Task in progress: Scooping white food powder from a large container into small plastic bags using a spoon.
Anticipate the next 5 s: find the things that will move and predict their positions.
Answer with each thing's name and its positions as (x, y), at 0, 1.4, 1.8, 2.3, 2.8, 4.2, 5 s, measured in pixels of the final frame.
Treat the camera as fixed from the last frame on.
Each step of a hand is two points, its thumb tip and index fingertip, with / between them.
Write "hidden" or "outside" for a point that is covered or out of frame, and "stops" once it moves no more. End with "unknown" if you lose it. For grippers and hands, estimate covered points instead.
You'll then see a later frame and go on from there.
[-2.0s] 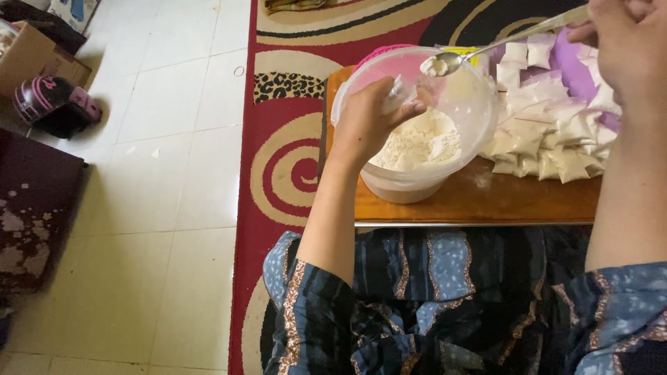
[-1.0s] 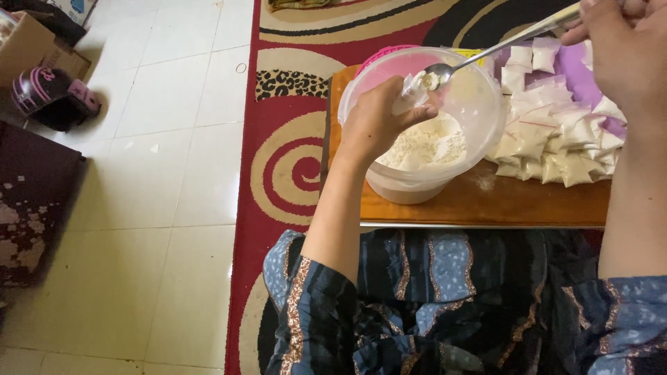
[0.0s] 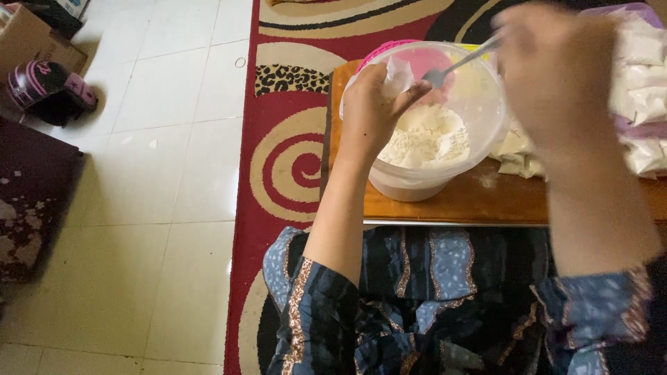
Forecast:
long metal spoon: (471, 56) (436, 78) (447, 72) (520, 39) (494, 50) hidden (440, 79)
small clear plastic bag: (396, 79) (398, 68) (399, 73) (410, 88) (415, 92) (403, 76) (401, 77)
left hand: (430, 85)/(388, 98) (422, 76)/(404, 77) (423, 81)/(406, 77) (436, 105)/(407, 94) (441, 114)/(408, 100) (427, 87)/(408, 81) (428, 87)/(405, 70)
right hand: (513, 18)/(508, 18) (462, 60)/(452, 64) (472, 54)/(465, 48) outside (566, 3)/outside (439, 83)/(427, 91) (457, 64)/(451, 66)

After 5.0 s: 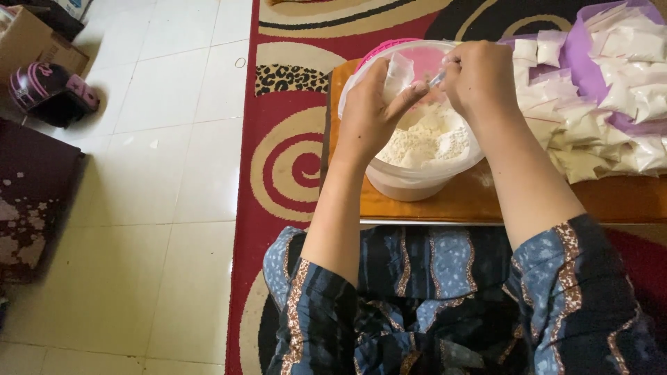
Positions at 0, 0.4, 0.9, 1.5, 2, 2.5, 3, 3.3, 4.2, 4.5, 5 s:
long metal spoon: (438, 78) (442, 70) (515, 29) (486, 47) (451, 69) (468, 63) (442, 78) (430, 85) (442, 71) (470, 63) (508, 50)
small clear plastic bag: (398, 77) (396, 74) (410, 86) (413, 92) (410, 85) (402, 79) (403, 79) (403, 79) (402, 78) (399, 78) (409, 87)
left hand: (426, 86)/(403, 70) (424, 86)/(395, 65) (432, 101)/(404, 85) (439, 114)/(408, 90) (441, 111)/(407, 81) (419, 89)/(405, 81) (439, 94)/(407, 70) (432, 101)/(402, 64) (430, 92)/(397, 77) (428, 92)/(400, 65) (435, 104)/(398, 81)
right hand: (455, 63)/(448, 65) (468, 52)/(460, 50) outside/(593, 13) (550, 1)/outside (482, 41)/(478, 36) (510, 17)/(500, 13) (428, 98)/(430, 94) (448, 69)/(446, 90) (469, 52)/(462, 46) (521, 29)/(508, 24) (589, 13)/(585, 12)

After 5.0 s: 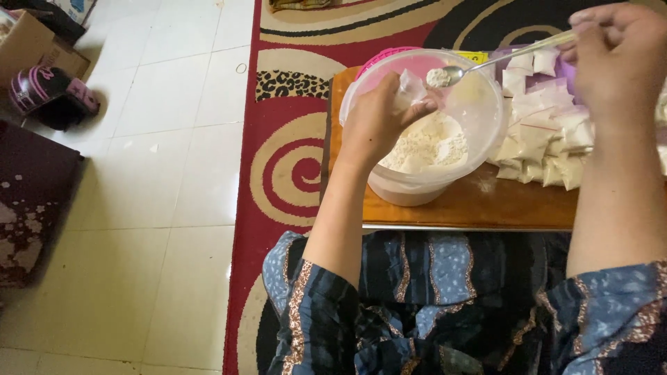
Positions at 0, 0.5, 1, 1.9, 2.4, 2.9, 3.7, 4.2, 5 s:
long metal spoon: (507, 56) (496, 50) (453, 73) (434, 84) (428, 87) (436, 81) (440, 79) (483, 51) (456, 66)
small clear plastic bag: (410, 91) (415, 94) (406, 86) (398, 87) (394, 85) (395, 81) (399, 81) (402, 84) (403, 89)
left hand: (435, 107)/(399, 85) (436, 116)/(406, 99) (434, 105)/(402, 81) (436, 100)/(406, 90) (435, 98)/(403, 79) (426, 85)/(405, 67) (429, 88)/(401, 93) (430, 97)/(403, 89) (435, 104)/(408, 86)
right hand: (586, 21)/(582, 21) outside (489, 54)/(480, 47) (430, 96)/(436, 106) (446, 75)/(441, 70) (456, 69)/(450, 67) (466, 65)/(458, 59) (564, 8)/(554, 6) (508, 37)/(496, 33)

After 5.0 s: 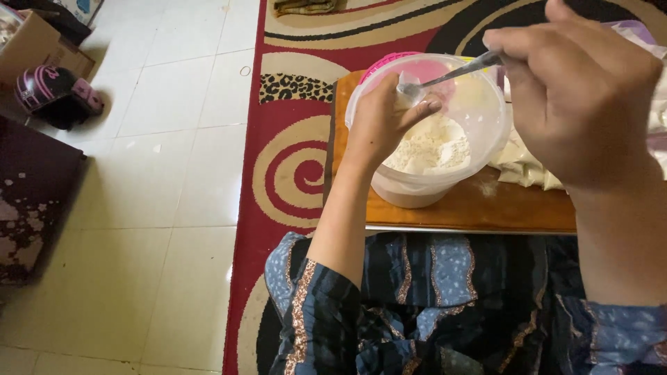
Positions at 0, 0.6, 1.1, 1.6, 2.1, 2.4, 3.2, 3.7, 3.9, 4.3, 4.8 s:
long metal spoon: (462, 71) (463, 96) hidden hidden hidden hidden hidden hidden hidden hidden hidden
small clear plastic bag: (407, 93) (401, 91) (401, 88) (411, 93) (420, 108) (421, 108) (423, 116) (422, 115) (423, 116) (429, 105) (427, 106)
left hand: (439, 107)/(412, 90) (430, 98)/(406, 96) (433, 97)/(400, 90) (419, 113)/(398, 81) (411, 95)/(412, 90) (407, 89)/(408, 91) (421, 107)/(418, 92) (422, 109)/(419, 90) (418, 105)/(410, 84) (416, 97)/(401, 79) (411, 96)/(396, 82)
right hand: (513, 43)/(501, 39) (485, 78)/(481, 86) (464, 113)/(457, 114) (421, 99)/(432, 97) (436, 90)/(437, 99) (437, 86)/(438, 96) (439, 105)/(440, 86) (429, 110)/(438, 85) (429, 103)/(444, 80) (449, 97)/(459, 74) (452, 95)/(455, 72)

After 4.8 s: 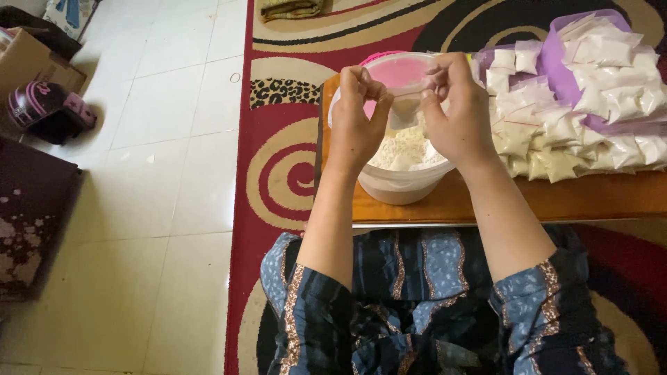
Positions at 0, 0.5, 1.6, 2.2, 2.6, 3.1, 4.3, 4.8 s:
small clear plastic bag: (404, 105) (402, 116) (398, 102) (524, 48) (550, 100) (524, 102) hidden hidden
left hand: (389, 96)/(372, 83) (397, 105)/(385, 91) (377, 90)/(361, 90) (374, 85)/(361, 74) (389, 91)/(382, 65) (390, 94)/(388, 74) (392, 94)/(389, 68) (393, 93)/(389, 68)
right hand: (429, 94)/(429, 70) (407, 105)/(409, 85) (399, 122)/(405, 68) (517, 58)/(581, 21) (553, 109)/(585, 82) (519, 98)/(523, 90) (452, 109)/(459, 101) (494, 80)/(485, 83)

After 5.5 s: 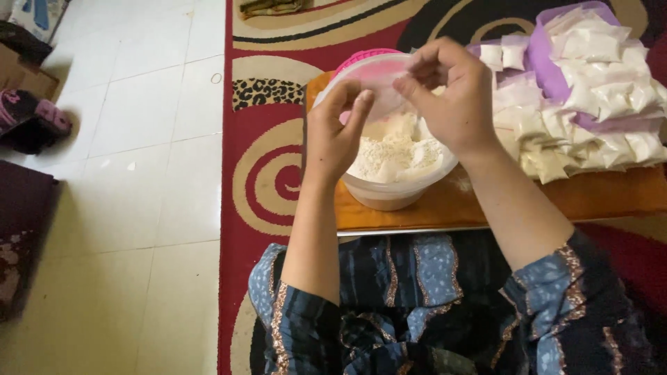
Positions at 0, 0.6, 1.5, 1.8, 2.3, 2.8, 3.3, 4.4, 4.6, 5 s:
small clear plastic bag: (384, 92) (379, 111) (379, 112) (381, 111) (382, 113) (388, 107) (384, 100) (388, 111) (385, 108) (376, 101)
left hand: (371, 95)/(371, 96) (367, 96)/(369, 99) (370, 96)/(374, 95) (372, 98)/(376, 95) (380, 97)/(370, 97) (376, 109)/(369, 118) (378, 93)/(375, 94) (404, 129)/(382, 105) (405, 122)/(377, 106) (404, 110)/(365, 83)
right hand: (396, 83)/(409, 70) (393, 101)/(395, 84) (389, 101)/(389, 98) (398, 89)/(393, 90) (392, 109)/(396, 89) (400, 98)/(400, 100) (405, 97)/(390, 105) (403, 100)/(393, 106) (401, 101)/(382, 114) (415, 90)/(416, 79)

